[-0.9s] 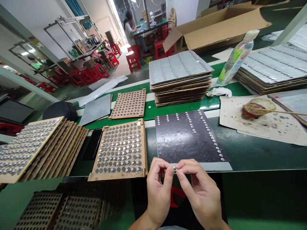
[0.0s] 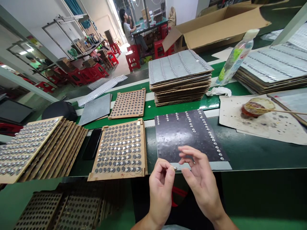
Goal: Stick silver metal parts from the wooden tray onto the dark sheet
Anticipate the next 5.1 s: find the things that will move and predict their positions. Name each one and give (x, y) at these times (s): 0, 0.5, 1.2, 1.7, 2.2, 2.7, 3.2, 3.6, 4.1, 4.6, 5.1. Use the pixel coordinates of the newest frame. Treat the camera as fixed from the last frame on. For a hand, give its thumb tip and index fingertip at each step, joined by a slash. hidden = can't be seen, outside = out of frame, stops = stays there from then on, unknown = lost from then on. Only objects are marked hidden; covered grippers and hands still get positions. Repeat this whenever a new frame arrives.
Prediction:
dark disc with silver center: (175, 168) (172, 167) (172, 168) (163, 167) (99, 157) hidden hidden hidden hidden hidden hidden
small silver metal part: (194, 130) (194, 130) (194, 130) (194, 130) (194, 130) (192, 132) (170, 164) (172, 172) (170, 173) (170, 171) (173, 173)
left hand: (170, 164)/(173, 173) (168, 163)/(171, 172) (169, 165)/(172, 174) (158, 163)/(160, 170) (97, 156)/(99, 159) (97, 159)/(99, 162) (156, 165)/(158, 171) (168, 167)/(170, 176) (165, 169)/(168, 176) (165, 168)/(169, 175) (168, 169)/(172, 178)
right hand: (183, 164)/(180, 158) (180, 169)/(178, 173) (174, 166)/(174, 170) (190, 144)/(189, 144) (194, 132)/(195, 133) (193, 131)/(195, 133) (176, 161)/(175, 164) (177, 173)/(174, 175) (174, 172)/(172, 176) (181, 168)/(179, 173) (183, 168)/(179, 167)

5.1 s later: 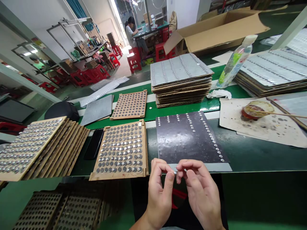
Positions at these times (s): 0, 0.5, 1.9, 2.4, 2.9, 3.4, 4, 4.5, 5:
small silver metal part: (175, 172) (175, 171) (108, 156) hidden hidden hidden hidden hidden hidden
small silver metal part: (194, 130) (194, 130) (194, 131) (193, 131) (171, 155) (169, 169) (168, 169) (171, 173) (171, 172)
left hand: (169, 169)/(173, 177) (169, 165)/(171, 176) (107, 155)/(109, 158) (105, 162)/(108, 165) (145, 160)/(147, 165) (166, 165)/(167, 173) (164, 166)/(165, 174) (167, 170)/(169, 177) (167, 169)/(169, 177)
right hand: (184, 167)/(180, 167) (182, 172)/(179, 171) (195, 131)/(195, 131) (194, 131)/(195, 132) (174, 153)/(173, 155) (173, 171)/(170, 171) (176, 170)/(175, 174) (180, 165)/(177, 171) (174, 167)/(174, 177)

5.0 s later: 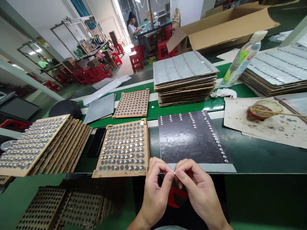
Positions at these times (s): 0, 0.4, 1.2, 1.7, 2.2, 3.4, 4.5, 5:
small silver metal part: (175, 172) (174, 171) (143, 159) (107, 166) hidden hidden hidden hidden
small silver metal part: (195, 127) (195, 127) (195, 127) (194, 127) (194, 128) (175, 170) (177, 173) (176, 171)
left hand: (170, 169)/(172, 177) (169, 166)/(171, 175) (142, 157)/(143, 163) (104, 162)/(106, 166) (104, 161)/(105, 164) (169, 166)/(170, 174) (172, 169)/(174, 178) (170, 167)/(172, 176)
right hand: (177, 167)/(177, 177) (177, 172)/(177, 179) (198, 136)/(197, 134) (195, 127)/(196, 128) (196, 127)/(196, 128) (177, 172)/(176, 173) (180, 167)/(180, 178) (179, 173)/(178, 181)

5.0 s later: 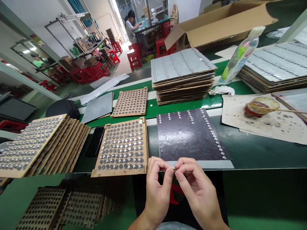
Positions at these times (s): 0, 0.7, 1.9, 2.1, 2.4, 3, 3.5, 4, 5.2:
small silver metal part: (174, 169) (175, 169) (164, 166) (130, 159) (103, 162) hidden hidden hidden hidden
small silver metal part: (193, 121) (193, 121) (193, 121) (193, 121) (192, 123) (194, 126) (169, 167) (169, 168) (173, 170)
left hand: (169, 165)/(171, 173) (169, 165)/(171, 174) (158, 161)/(160, 169) (129, 157)/(131, 162) (102, 160)/(103, 163) (98, 161)/(100, 164) (164, 164)/(165, 170) (165, 165)/(167, 173) (168, 166)/(171, 176)
right hand: (178, 170)/(176, 178) (179, 170)/(178, 176) (182, 149)/(181, 149) (196, 130)/(195, 128) (193, 123)/(194, 123) (195, 124)/(196, 126) (171, 166)/(170, 169) (173, 173)/(171, 171) (181, 165)/(178, 171)

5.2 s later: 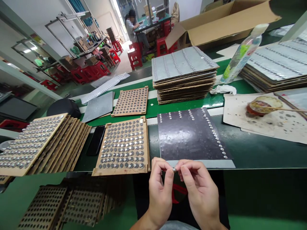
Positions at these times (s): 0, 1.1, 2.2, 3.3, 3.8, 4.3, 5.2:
small silver metal part: (174, 169) (174, 168) (173, 166) (105, 163) hidden hidden hidden
small silver metal part: (193, 118) (193, 118) (193, 118) (192, 119) (193, 122) (173, 168) (177, 173)
left hand: (170, 165)/(172, 175) (168, 164)/(172, 173) (167, 162)/(170, 171) (105, 160)/(106, 164) (101, 165)/(103, 168) (166, 164)/(167, 171) (170, 170)/(173, 178)
right hand: (182, 165)/(180, 170) (182, 164)/(179, 164) (177, 168)/(175, 172) (192, 118)/(194, 120) (192, 120)/(195, 123) (177, 168)/(175, 170) (182, 173)/(180, 177)

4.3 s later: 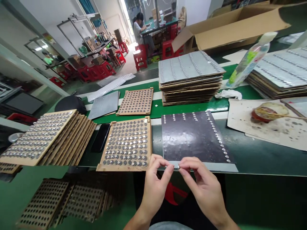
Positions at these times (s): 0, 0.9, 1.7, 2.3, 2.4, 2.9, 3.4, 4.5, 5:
small silver metal part: (178, 167) (188, 171) (193, 174) (194, 174) (194, 174) (193, 172) (190, 169) (105, 162) hidden
left hand: (171, 163)/(171, 170) (174, 169)/(177, 176) (177, 172)/(179, 177) (178, 171)/(180, 178) (179, 172)/(181, 179) (179, 169)/(180, 178) (178, 166)/(179, 176) (105, 161)/(107, 164) (109, 161)/(111, 163)
right hand: (181, 167)/(180, 169) (186, 172)/(185, 176) (193, 169)/(190, 175) (189, 172)/(186, 178) (188, 171)/(187, 180) (187, 175)/(186, 176) (186, 173)/(185, 177) (195, 119)/(198, 121) (193, 120)/(198, 124)

